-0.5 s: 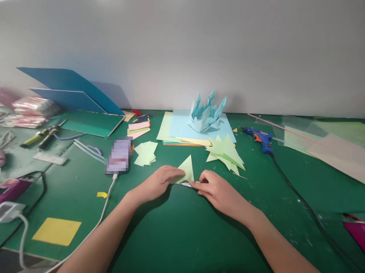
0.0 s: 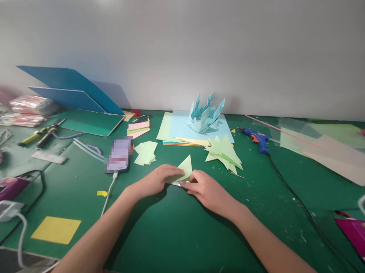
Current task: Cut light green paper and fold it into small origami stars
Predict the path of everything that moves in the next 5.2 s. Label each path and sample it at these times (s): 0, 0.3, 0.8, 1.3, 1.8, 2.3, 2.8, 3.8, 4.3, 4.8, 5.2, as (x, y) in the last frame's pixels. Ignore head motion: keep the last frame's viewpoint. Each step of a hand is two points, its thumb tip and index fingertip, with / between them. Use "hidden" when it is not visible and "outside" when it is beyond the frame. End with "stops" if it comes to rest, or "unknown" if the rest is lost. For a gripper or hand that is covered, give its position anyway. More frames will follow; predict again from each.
light green paper sheet: (184, 171) (184, 168) (183, 172) (183, 174) (181, 168) (185, 175) (187, 173) (191, 177) (185, 173) (182, 172) (186, 172)
yellow utility knife: (187, 187) (184, 187) (199, 190) (213, 172) (249, 161) (251, 164) stops
small light green paper strip: hidden hidden hidden hidden hidden (171, 167) (161, 159) (150, 145) hidden hidden hidden
left hand: (164, 179)/(185, 175) (167, 177)/(185, 175) (175, 171)/(184, 170) (173, 176)/(183, 163) (175, 166)/(178, 163) (179, 170)/(179, 162) (166, 156)/(165, 149) (151, 151)/(153, 143) (185, 170)/(183, 156) (182, 166)/(182, 160) (186, 174)/(183, 159)
right hand: (188, 189)/(179, 187) (183, 188)/(176, 187) (203, 190)/(189, 189) (210, 173)/(205, 169) (244, 157)/(244, 154) (231, 152)/(229, 152) (196, 168)/(197, 160) (198, 169)/(204, 157) (198, 171)/(189, 172) (190, 176)/(185, 173) (194, 172)/(193, 178)

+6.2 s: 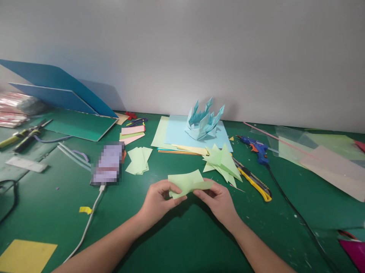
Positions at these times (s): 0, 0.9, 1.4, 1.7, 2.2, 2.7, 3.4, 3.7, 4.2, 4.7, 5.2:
light green paper sheet: (188, 184) (189, 183) (187, 187) (186, 193) (190, 189) (192, 187) (189, 189) (184, 197) (182, 194) stops
left hand: (185, 196)/(179, 197) (185, 195)/(188, 194) (183, 191)/(179, 186) (184, 191)/(183, 189) (188, 194)/(182, 195) (188, 195)/(184, 190) (187, 194)/(184, 193) (186, 190)/(180, 196) (183, 187)/(175, 181) (182, 190)/(178, 193) (178, 188)/(179, 192)
right hand: (193, 190)/(191, 188) (188, 193)/(190, 194) (188, 190)/(187, 191) (189, 190)/(193, 185) (188, 192)/(185, 190) (189, 189)/(190, 192) (188, 190)/(189, 195) (185, 193)/(185, 196) (184, 183)/(193, 191) (182, 183)/(187, 189) (186, 184)/(187, 176)

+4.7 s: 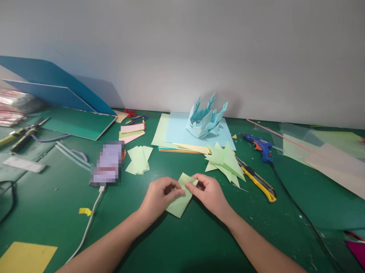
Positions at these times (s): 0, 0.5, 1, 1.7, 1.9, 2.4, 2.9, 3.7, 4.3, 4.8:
light green paper sheet: (182, 195) (181, 193) (177, 189) stops
left hand: (184, 190)/(180, 194) (180, 188)/(181, 193) (174, 185)/(175, 190) (175, 188)/(175, 191) (176, 188)/(175, 192) (176, 185)/(177, 191) (178, 192)/(176, 193) (169, 193)/(176, 184) (166, 190)/(175, 184) (167, 191)/(175, 186)
right hand: (184, 184)/(189, 189) (188, 184)/(189, 176) (184, 188)/(181, 193) (184, 189)/(181, 195) (184, 188)/(181, 194) (184, 191)/(176, 193) (184, 192)/(175, 192) (183, 193)/(178, 193) (183, 195)/(176, 191) (179, 201)/(174, 191)

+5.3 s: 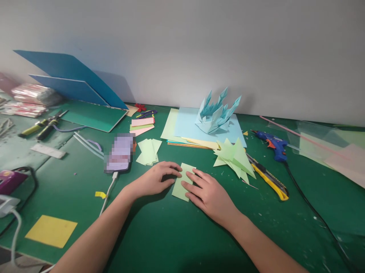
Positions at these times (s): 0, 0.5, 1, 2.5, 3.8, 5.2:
light green paper sheet: (184, 182) (184, 182) (184, 181) (184, 181) (186, 163) (186, 174)
left hand: (174, 179)/(182, 178) (176, 187)/(184, 178) (177, 190)/(184, 178) (179, 191)/(183, 179) (172, 168)/(178, 155) (178, 176)/(180, 180)
right hand: (186, 192)/(180, 183) (186, 192)/(180, 183) (188, 194)/(184, 196) (191, 202)/(189, 212) (204, 173)/(201, 174) (196, 178)/(194, 182)

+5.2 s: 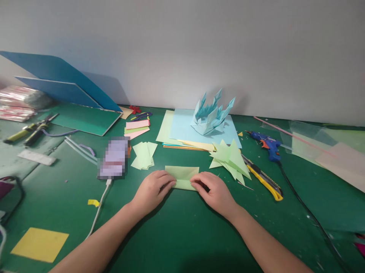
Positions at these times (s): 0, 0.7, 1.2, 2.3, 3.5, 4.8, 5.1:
left hand: (174, 181)/(176, 184) (173, 181)/(174, 185) (173, 179)/(175, 184) (174, 184)/(179, 187) (170, 201)/(183, 186) (174, 198)/(184, 191) (172, 196)/(182, 193)
right hand: (193, 182)/(191, 186) (193, 183)/(186, 186) (194, 183)/(186, 186) (194, 184)/(186, 186) (194, 184)/(186, 185) (189, 192)/(185, 191) (194, 186)/(196, 197)

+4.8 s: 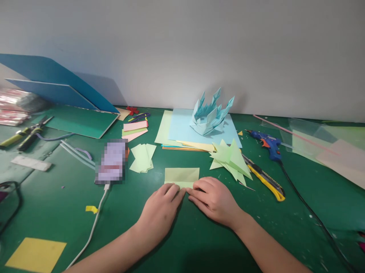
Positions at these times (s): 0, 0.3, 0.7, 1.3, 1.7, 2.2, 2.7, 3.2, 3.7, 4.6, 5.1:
light green paper sheet: (182, 178) (182, 179) (182, 179) (181, 179) (186, 182) (186, 186) stops
left hand: (174, 201)/(184, 193) (173, 200)/(183, 195) (164, 196)/(171, 197) (163, 193)/(168, 198) (174, 197)/(187, 194) (177, 197)/(186, 195) (179, 194)/(184, 196) (181, 193)/(183, 195) (181, 193)/(183, 195) (174, 189)/(178, 181) (176, 189)/(180, 183)
right hand: (189, 195)/(186, 194) (195, 189)/(197, 199) (200, 188)/(204, 200) (199, 188)/(202, 199) (198, 180)/(192, 171) (197, 181)/(188, 180) (194, 187)/(188, 188) (194, 188)/(189, 190) (195, 188)/(189, 190) stops

